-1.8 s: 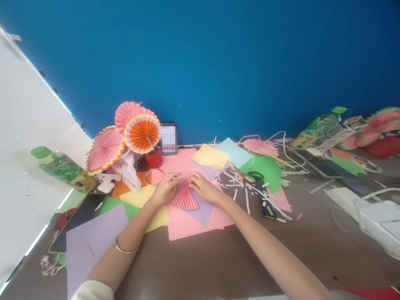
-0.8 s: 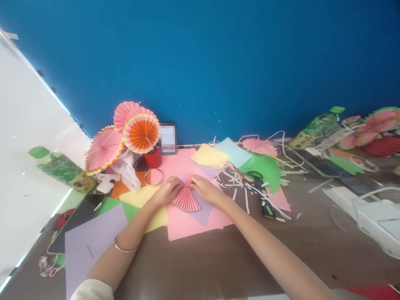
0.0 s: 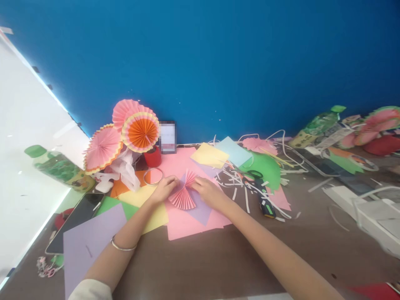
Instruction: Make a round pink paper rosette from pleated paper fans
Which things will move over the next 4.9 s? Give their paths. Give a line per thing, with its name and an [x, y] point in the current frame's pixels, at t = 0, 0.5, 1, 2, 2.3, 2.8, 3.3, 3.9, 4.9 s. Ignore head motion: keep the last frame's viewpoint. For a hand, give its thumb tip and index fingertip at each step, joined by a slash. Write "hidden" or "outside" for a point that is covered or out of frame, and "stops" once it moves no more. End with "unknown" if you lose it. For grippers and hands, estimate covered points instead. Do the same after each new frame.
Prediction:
left hand: [178, 181]/[178, 187] [179, 181]/[178, 186] [186, 185]/[188, 189] [186, 185]/[186, 189] [185, 184]/[184, 187] [186, 186]/[185, 185] [184, 183]/[184, 185] [181, 183]/[184, 184] [178, 181]/[182, 181]
right hand: [196, 187]/[188, 188] [191, 190]/[184, 192] [193, 186]/[187, 188] [192, 185]/[188, 187] [193, 185]/[191, 186] [189, 191]/[187, 193] [190, 183]/[185, 185] [188, 184]/[186, 187] [183, 180]/[178, 180]

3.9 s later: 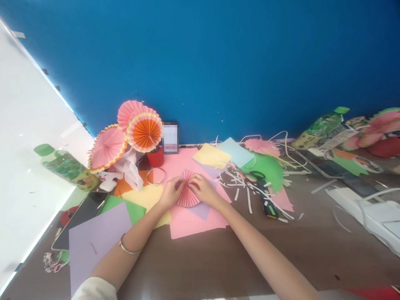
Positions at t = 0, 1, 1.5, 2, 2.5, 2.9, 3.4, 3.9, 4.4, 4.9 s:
right hand: [191, 184]/[188, 187] [186, 180]/[181, 180] [186, 180]/[183, 182] [188, 181]/[184, 181] [184, 180]/[181, 182] [186, 179]/[185, 181] [184, 180]/[183, 182] [186, 179]/[186, 181] stops

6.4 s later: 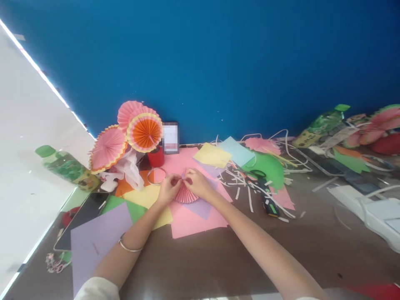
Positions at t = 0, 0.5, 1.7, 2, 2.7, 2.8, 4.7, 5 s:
right hand: [186, 180]/[184, 183] [186, 177]/[181, 180] [185, 178]/[182, 180] [186, 177]/[185, 181] [195, 182]/[193, 186] [195, 183]/[193, 187] unknown

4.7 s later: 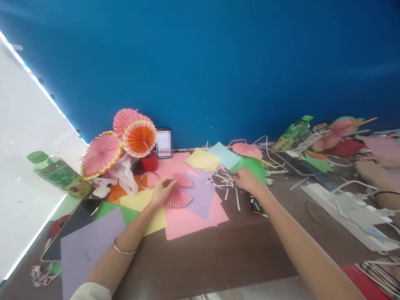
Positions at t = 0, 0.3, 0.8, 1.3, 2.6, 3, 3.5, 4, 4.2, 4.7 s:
black-handled scissors: hidden [237, 175] [237, 171] [240, 158] [193, 186] [190, 184] [189, 183] [188, 184] stops
left hand: [177, 181]/[176, 181] [173, 180]/[171, 177] [170, 178]/[169, 176] [168, 177]/[167, 173] [171, 181]/[173, 187] [169, 178]/[168, 187] [170, 185]/[169, 187] [168, 179]/[168, 186] stops

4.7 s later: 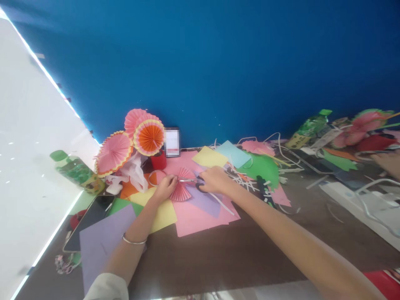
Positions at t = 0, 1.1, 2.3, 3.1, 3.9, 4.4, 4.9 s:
pink pleated paper fan with green edge: [181, 185] [180, 182] [181, 183] [181, 184] [179, 184] [181, 184] [194, 189]
black-handled scissors: [194, 181] [185, 181] [186, 182] [186, 181] [237, 176] [268, 173] [272, 176]
left hand: [177, 177]/[178, 184] [174, 174]/[177, 181] [175, 174]/[180, 180] [173, 174]/[177, 180] [163, 175]/[165, 175] [176, 181]/[174, 175] [182, 189]/[187, 187]
right hand: [200, 184]/[205, 181] [191, 184]/[192, 188] [193, 185]/[192, 187] [195, 184]/[195, 189] unknown

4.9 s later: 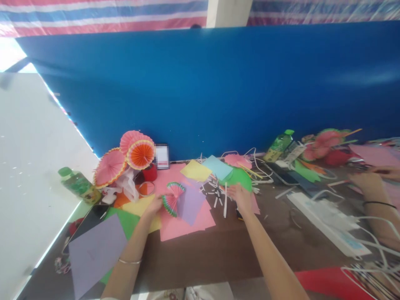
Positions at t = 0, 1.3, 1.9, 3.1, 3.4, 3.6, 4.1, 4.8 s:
roll of white tape: [146, 188] [147, 188] [175, 195] [157, 200] [149, 198] [141, 191] [145, 203] [145, 203]
strip of white tape: hidden hidden hidden [174, 204] [180, 200] [189, 194] [200, 194] [188, 184]
left hand: [167, 198]/[172, 197] [141, 195]/[144, 194] [173, 203]/[174, 203] [159, 201]/[163, 190] [152, 194]/[159, 193] [151, 194]/[149, 200] [174, 198]/[173, 194] [181, 195]/[182, 190]
right hand: [235, 183]/[229, 188] [198, 201]/[194, 199] [183, 207]/[180, 199] [186, 207]/[184, 209] [192, 210]/[190, 208] [195, 211]/[194, 209] [198, 204]/[198, 203] [184, 193]/[185, 192]

